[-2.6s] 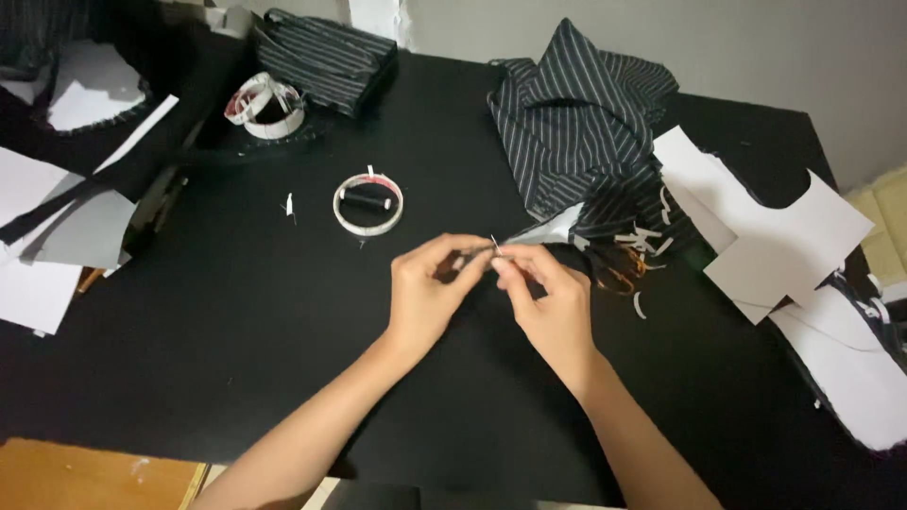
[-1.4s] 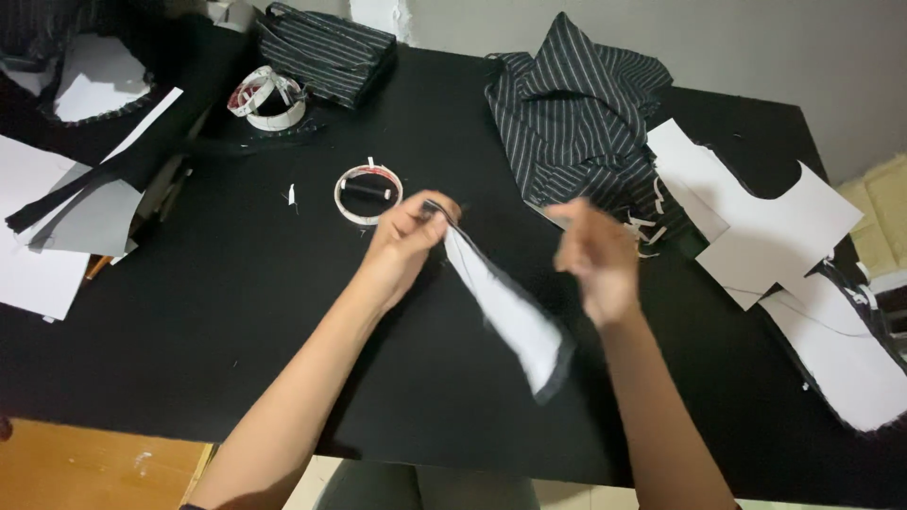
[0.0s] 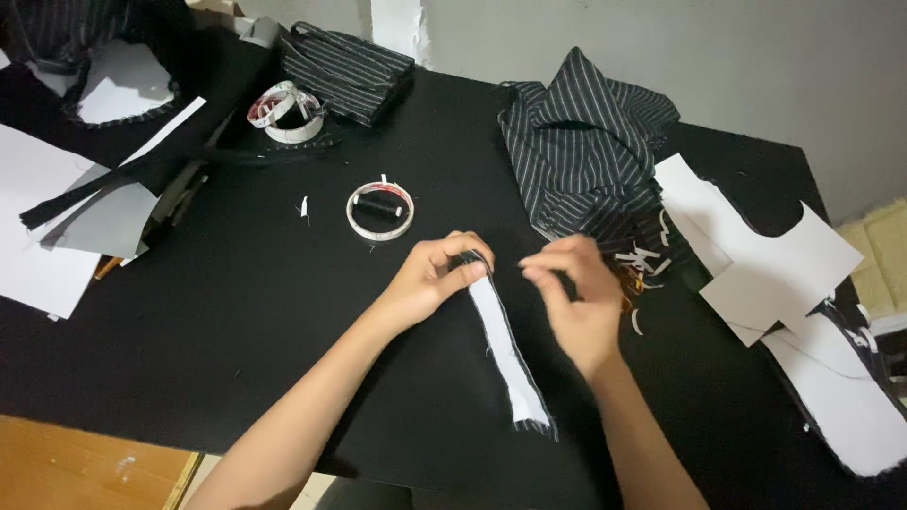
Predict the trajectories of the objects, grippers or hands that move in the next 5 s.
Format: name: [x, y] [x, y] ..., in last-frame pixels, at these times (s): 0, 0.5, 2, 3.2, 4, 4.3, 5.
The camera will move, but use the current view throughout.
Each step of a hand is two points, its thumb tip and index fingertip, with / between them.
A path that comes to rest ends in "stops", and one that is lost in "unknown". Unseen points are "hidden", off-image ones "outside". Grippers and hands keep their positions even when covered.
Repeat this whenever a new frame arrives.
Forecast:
striped fabric strip with white backing: [505, 344] [503, 345] [505, 306] [540, 274] [539, 253] [533, 252] [501, 288]
sewing needle with black thread: [517, 266] [500, 279] [508, 274] [500, 260] [506, 261] [501, 260] [526, 258]
left hand: [487, 268]/[495, 268] [493, 275]/[498, 274] [486, 261]/[480, 256] [494, 259]/[489, 246] [490, 266]/[502, 258] [496, 261]/[497, 259] [447, 226]/[451, 230]
right hand: [524, 267]/[525, 262] [509, 275]/[505, 276] [509, 280]/[513, 280] [510, 274]/[504, 264] [506, 276]/[501, 265] [512, 276]/[508, 288] [589, 242]/[551, 243]

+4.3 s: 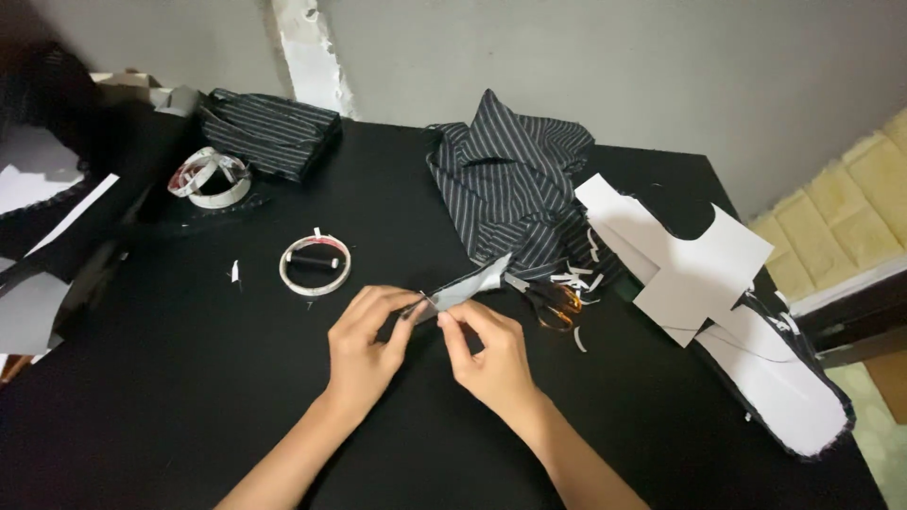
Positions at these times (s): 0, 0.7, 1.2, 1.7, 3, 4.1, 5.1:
striped fabric strip with white backing: [458, 290] [431, 330] [460, 383] [459, 365] [443, 401] [441, 421] [442, 352]
sewing needle with black thread: [429, 302] [457, 295] [474, 290] [530, 272] [433, 326] [440, 342] [423, 317]
left hand: [422, 304]/[422, 302] [370, 276]/[374, 279] [427, 310]/[427, 311] [412, 302]/[420, 297] [429, 325]/[435, 323] [435, 351]/[433, 350] [427, 304]/[424, 306]
right hand: [442, 316]/[439, 329] [512, 272]/[480, 276] [505, 283]/[493, 274] [548, 248]/[550, 244] [443, 318]/[437, 324] [446, 331]/[449, 332] [427, 323]/[430, 327]

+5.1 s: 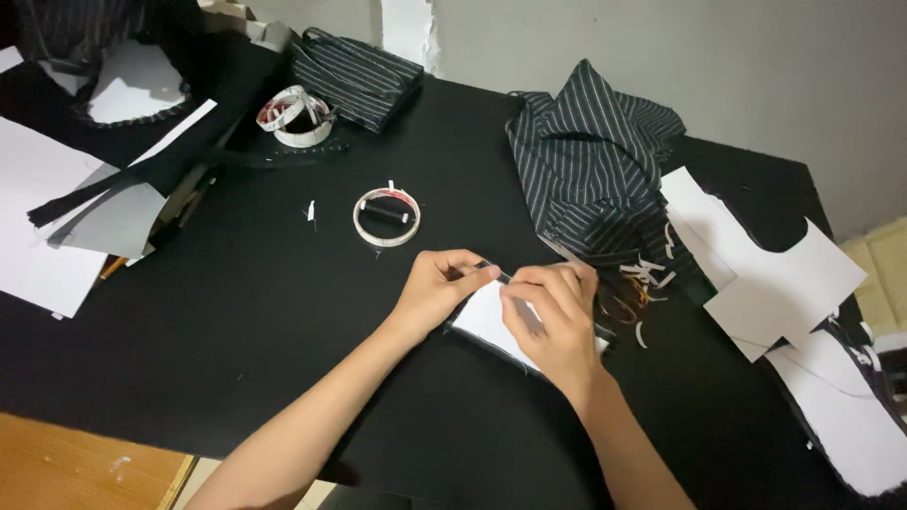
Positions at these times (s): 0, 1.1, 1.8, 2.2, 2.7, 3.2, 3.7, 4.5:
striped fabric strip with white backing: [505, 323] [530, 291] [532, 266] [531, 265] [549, 272] [460, 334] [514, 334] [483, 367]
sewing needle with black thread: [500, 285] [508, 270] [512, 275] [504, 266] [518, 265] [487, 241] [597, 243] [512, 283]
left hand: [496, 273]/[492, 275] [497, 272]/[494, 253] [504, 287]/[513, 279] [498, 266]/[498, 258] [507, 278]/[512, 275] [473, 243]/[476, 245] [491, 260]/[491, 258] [499, 280]/[504, 285]
right hand: [503, 291]/[506, 295] [513, 280]/[509, 272] [519, 282]/[512, 277] [512, 285]/[508, 284] [517, 286]/[508, 301] [530, 278]/[517, 265] [660, 239]/[644, 238] [524, 280]/[520, 278]

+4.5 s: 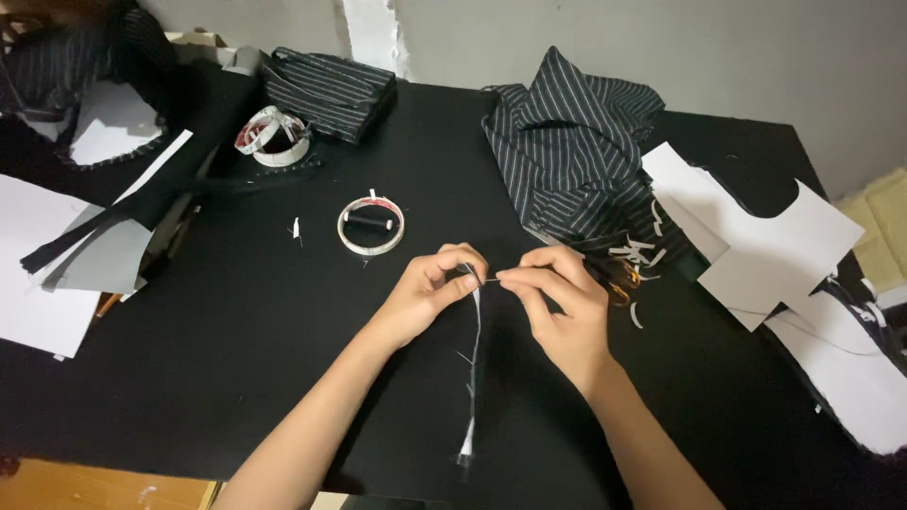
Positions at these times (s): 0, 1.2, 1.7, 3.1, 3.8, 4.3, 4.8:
striped fabric strip with white backing: [473, 366] [483, 385] [468, 390] [493, 385] [503, 303] [481, 273] [491, 276]
sewing needle with black thread: [492, 279] [494, 296] [490, 303] [490, 303] [534, 261] [468, 340] [492, 268]
left hand: [481, 277]/[487, 282] [490, 297]/[491, 302] [486, 302]/[486, 306] [488, 316]/[485, 310] [467, 261]/[463, 263] [438, 242]/[429, 242] [466, 248]/[459, 238]
right hand: [504, 274]/[498, 273] [500, 289]/[501, 293] [496, 296]/[495, 301] [490, 308]/[488, 303] [563, 242]/[537, 246] [465, 341]/[464, 351] [512, 274]/[491, 270]

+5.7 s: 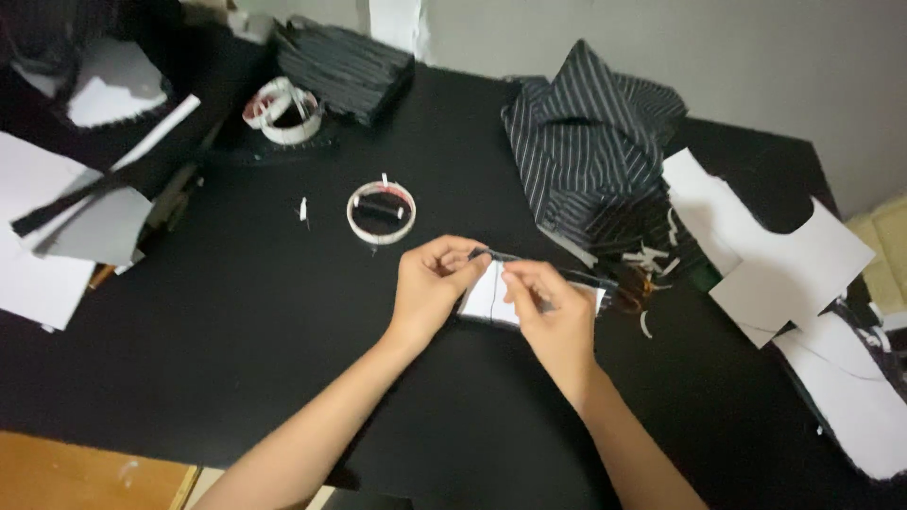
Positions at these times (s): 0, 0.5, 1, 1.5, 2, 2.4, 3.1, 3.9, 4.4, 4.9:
striped fabric strip with white backing: [522, 290] [531, 294] [552, 288] [548, 284] [511, 273] [524, 363] [517, 315] [529, 348] [528, 353] [527, 357]
sewing needle with black thread: [502, 265] [504, 264] [514, 271] [507, 261] [461, 226] [510, 272] [652, 253] [513, 274] stops
left hand: [488, 262]/[484, 248] [490, 266]/[488, 253] [494, 281]/[513, 281] [498, 266]/[502, 263] [456, 232]/[460, 228] [506, 277]/[508, 267] [472, 242]/[480, 236] [498, 270]/[506, 268] [499, 277]/[507, 277] [500, 276]/[505, 280]
right hand: [509, 277]/[502, 267] [508, 277]/[502, 272] [521, 276]/[509, 280] [521, 275]/[514, 288] [582, 241]/[569, 235] [514, 278]/[505, 270] [691, 228]/[691, 224] [522, 269]/[522, 268] [524, 268]/[520, 273] [522, 274]/[517, 277]

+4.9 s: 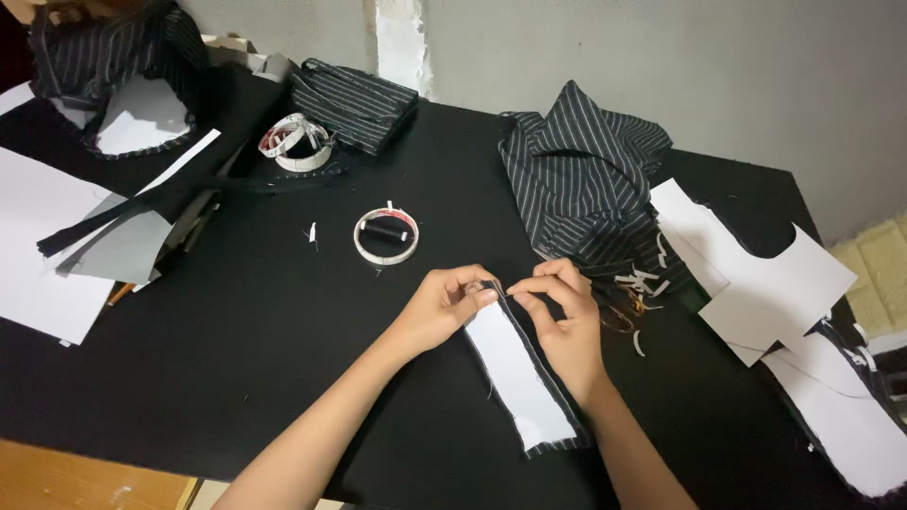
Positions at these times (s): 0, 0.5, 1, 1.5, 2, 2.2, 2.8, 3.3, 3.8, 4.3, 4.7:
striped fabric strip with white backing: [523, 371] [514, 383] [502, 411] [510, 301] [493, 284] [458, 251] [526, 307] [537, 311] [545, 298] [541, 300] [548, 308]
sewing needle with black thread: [506, 292] [512, 308] [510, 327] [541, 275] [498, 320] [470, 412] [499, 276] [505, 283] [512, 285] [502, 281] [508, 285]
left hand: [497, 294]/[502, 298] [497, 308]/[502, 309] [507, 327]/[508, 328] [471, 264]/[469, 261] [449, 255]/[442, 246] [398, 227]/[400, 236] [488, 279]/[487, 268] [496, 284]/[495, 268] [497, 293]/[512, 288] [490, 282]/[492, 273] [492, 291]/[500, 282]
right hand: [518, 293]/[512, 295] [515, 308]/[520, 306] [508, 324]/[514, 330] [537, 280]/[543, 266] [504, 323]/[503, 325] [465, 413]/[480, 417] [515, 292]/[502, 277] [511, 295]/[505, 286] [517, 294]/[506, 291] [506, 294]/[501, 299] [517, 294]/[514, 315]

